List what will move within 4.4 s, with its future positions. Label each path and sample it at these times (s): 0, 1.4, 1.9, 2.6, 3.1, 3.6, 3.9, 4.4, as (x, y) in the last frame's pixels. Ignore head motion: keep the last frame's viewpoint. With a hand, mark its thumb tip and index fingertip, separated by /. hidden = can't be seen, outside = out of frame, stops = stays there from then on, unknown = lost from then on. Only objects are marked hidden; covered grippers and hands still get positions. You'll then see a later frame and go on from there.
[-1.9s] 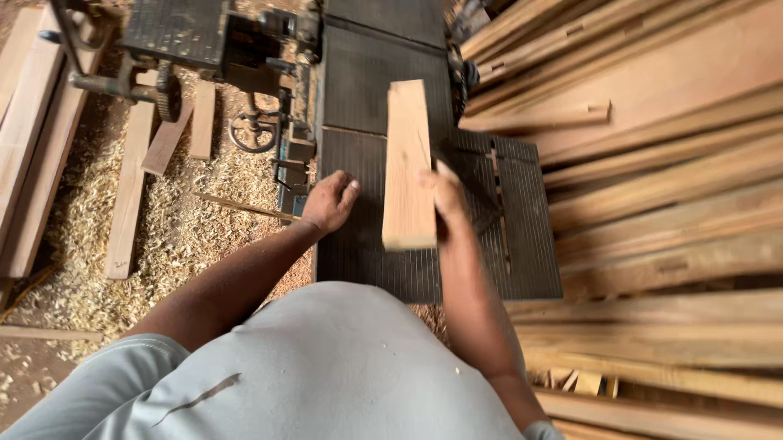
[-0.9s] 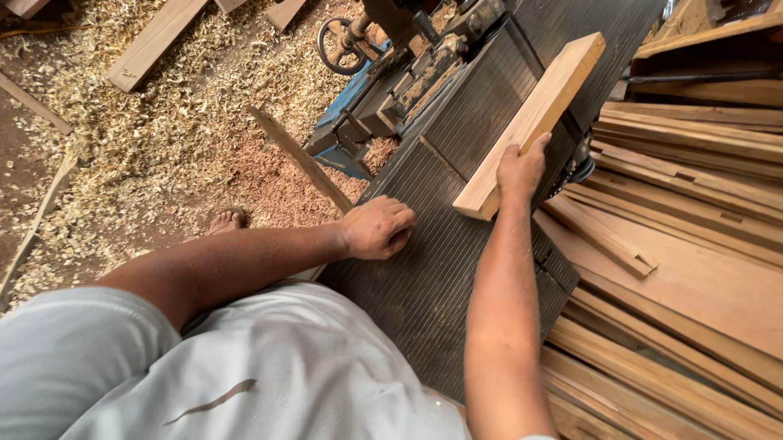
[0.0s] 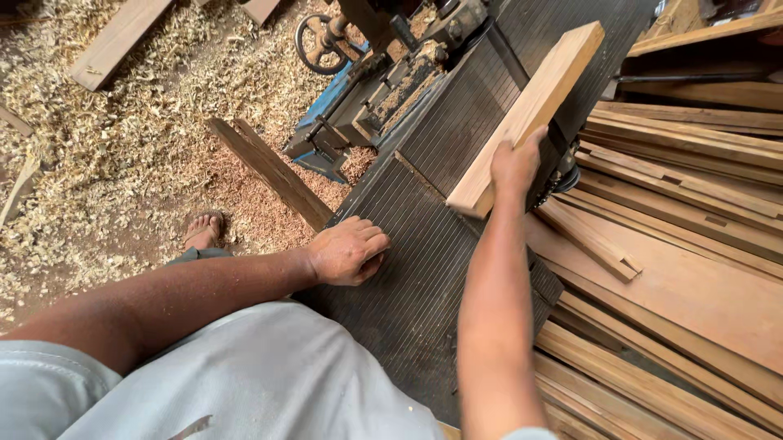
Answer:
short wooden block: (529, 117) (564, 104) (493, 215) (569, 97) (585, 63) (548, 126) (483, 235) (558, 114)
left hand: (378, 261)/(383, 249) (373, 249)/(382, 231) (373, 252)/(382, 230) (379, 251)/(386, 237) (376, 254)/(390, 236) (378, 262)/(386, 247) (372, 264)/(379, 250) (370, 268)/(379, 254)
right hand: (504, 144)/(548, 131) (545, 127)/(586, 112) (470, 240)/(517, 224) (550, 125)/(592, 105) (592, 64)/(626, 50) (535, 150)/(573, 127) (466, 254)/(509, 236) (545, 135)/(587, 116)

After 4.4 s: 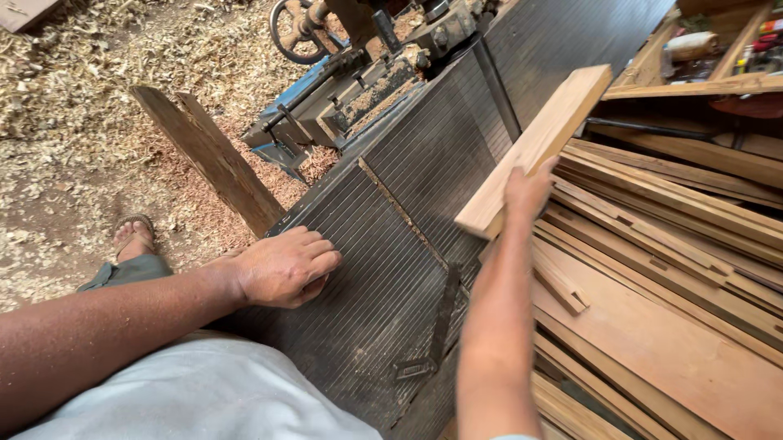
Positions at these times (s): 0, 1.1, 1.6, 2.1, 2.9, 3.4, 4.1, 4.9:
short wooden block: (536, 149) (490, 198) (502, 187) (591, 85) (478, 208) (482, 200) (588, 96) (592, 84)
left hand: (318, 283)/(331, 268) (322, 277)/(336, 260) (321, 280)/(337, 263) (327, 281)/(344, 259) (322, 273)/(333, 257) (317, 275)/(328, 262) (317, 278)/(338, 257) (321, 285)/(341, 267)
right hand: (520, 168)/(562, 156) (469, 226)/(510, 211) (485, 207)/(529, 197) (575, 105)/(616, 94) (459, 232)/(502, 218) (463, 222)/(509, 212) (571, 115)/(615, 105) (582, 105)/(603, 89)

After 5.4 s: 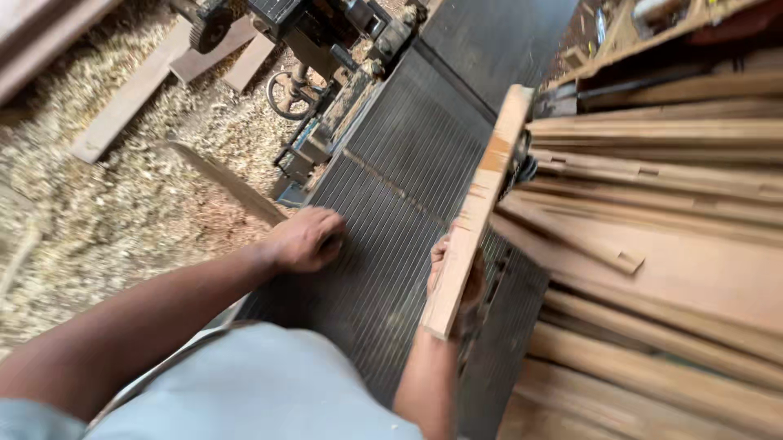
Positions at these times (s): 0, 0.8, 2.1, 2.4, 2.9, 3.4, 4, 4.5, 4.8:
short wooden block: (480, 205) (437, 280) (444, 300) (404, 273) (419, 273) (461, 196) (483, 150) (487, 156) (497, 138)
left hand: (338, 245)/(338, 230) (367, 317)/(395, 311) (431, 407)/(463, 271) (428, 239)/(409, 173) (331, 270)/(329, 219) (322, 269)/(325, 225) (328, 262)/(330, 223) (330, 270)/(333, 233) (333, 265)/(336, 228)
right hand: (485, 242)/(473, 214) (472, 295)/(447, 273) (428, 335)/(431, 303) (378, 346)/(426, 339) (402, 290)/(444, 269) (443, 214)/(482, 195) (469, 172)/(503, 152) (473, 175)/(503, 156) (488, 157)/(519, 135)

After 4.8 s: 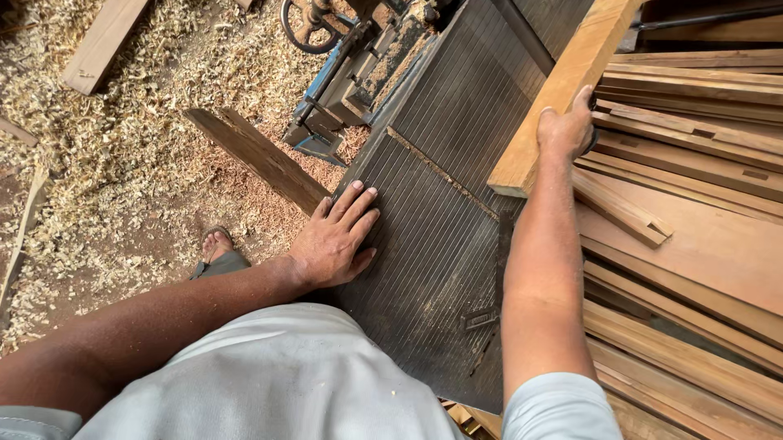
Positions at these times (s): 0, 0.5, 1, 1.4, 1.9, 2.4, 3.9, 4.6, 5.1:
short wooden block: (566, 88) (592, 42) (603, 20) (594, 63) (495, 221) (506, 354) (469, 226) (541, 63) outside
left hand: (371, 254)/(373, 211) (371, 254)/(373, 211) (373, 258)/(376, 216) (354, 288)/(363, 245) (400, 274)/(392, 207) outside/(497, 398) (343, 295)/(350, 271) (335, 283)/(346, 265) (330, 280)/(341, 262)
right hand: (551, 113)/(595, 86) (587, 57)/(629, 28) (610, 33)/(643, 5) (594, 78)/(603, 65) (484, 250)/(477, 238) (503, 300)/(491, 271) (406, 297)/(463, 280) (488, 148)/(545, 118) (527, 79)/(582, 45)

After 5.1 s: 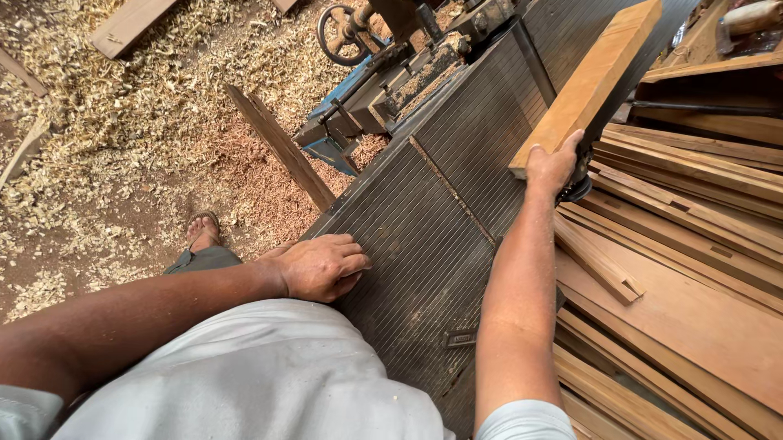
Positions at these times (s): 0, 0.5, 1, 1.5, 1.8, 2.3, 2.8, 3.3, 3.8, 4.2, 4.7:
short wooden block: (587, 88) (605, 60) (612, 52) (592, 173) (536, 323) (546, 399) (545, 395) (545, 382) (536, 365) (466, 272) (477, 231)
left hand: (353, 282)/(367, 268) (352, 277)/(368, 263) (350, 280)/(366, 265) (345, 278)/(357, 264) (380, 274)/(384, 259) outside/(542, 392) outside/(526, 392) outside/(536, 387) outside/(520, 379) (406, 278)/(385, 262) (374, 263)/(365, 252)
right hand: (540, 151)/(587, 134) (568, 123)/(615, 104) (580, 107)/(625, 87) (552, 270)/(547, 237) (499, 407)/(500, 353) (515, 412)/(524, 393) (513, 419)/(517, 395) (519, 430)/(526, 392) (513, 405)/(518, 369) (414, 322)/(467, 300) (448, 254)/(497, 240)

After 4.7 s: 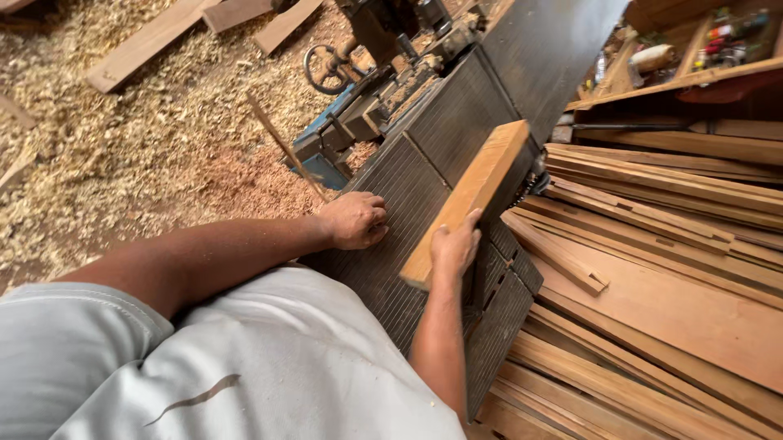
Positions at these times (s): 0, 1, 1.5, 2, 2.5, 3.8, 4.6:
short wooden block: (467, 202) (539, 100) (551, 92) (548, 87) (515, 165) (514, 243) (533, 300)
dark metal try square: (478, 271) (478, 271) (478, 271) (478, 271) hidden (477, 258) (510, 287)
left hand: (385, 230)/(375, 223) (377, 217)/(366, 215) (374, 220)/(368, 215) (376, 227)/(372, 222) (375, 219)/(369, 213) (472, 299)/(502, 226) (466, 329)/(508, 323)
right hand: (445, 224)/(485, 208) (525, 131)/(558, 109) (545, 111)/(573, 92) (548, 103)/(572, 87) (506, 204)/(499, 189) (459, 288)/(480, 304) (508, 340)/(510, 334)

